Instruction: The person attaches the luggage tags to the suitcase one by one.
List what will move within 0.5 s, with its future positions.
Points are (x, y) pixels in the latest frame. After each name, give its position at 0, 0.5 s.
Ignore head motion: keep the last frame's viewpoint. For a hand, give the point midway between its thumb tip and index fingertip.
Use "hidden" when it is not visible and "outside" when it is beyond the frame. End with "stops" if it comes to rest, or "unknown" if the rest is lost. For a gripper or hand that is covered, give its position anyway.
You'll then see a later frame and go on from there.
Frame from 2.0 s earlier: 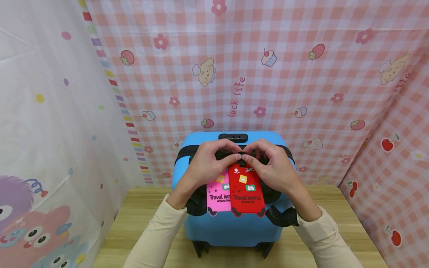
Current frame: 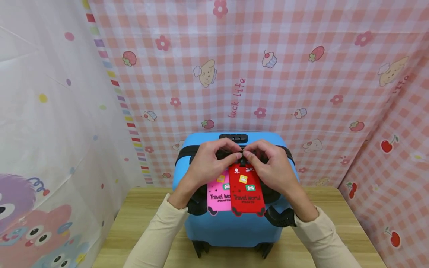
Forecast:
left hand: (239, 153) (221, 148)

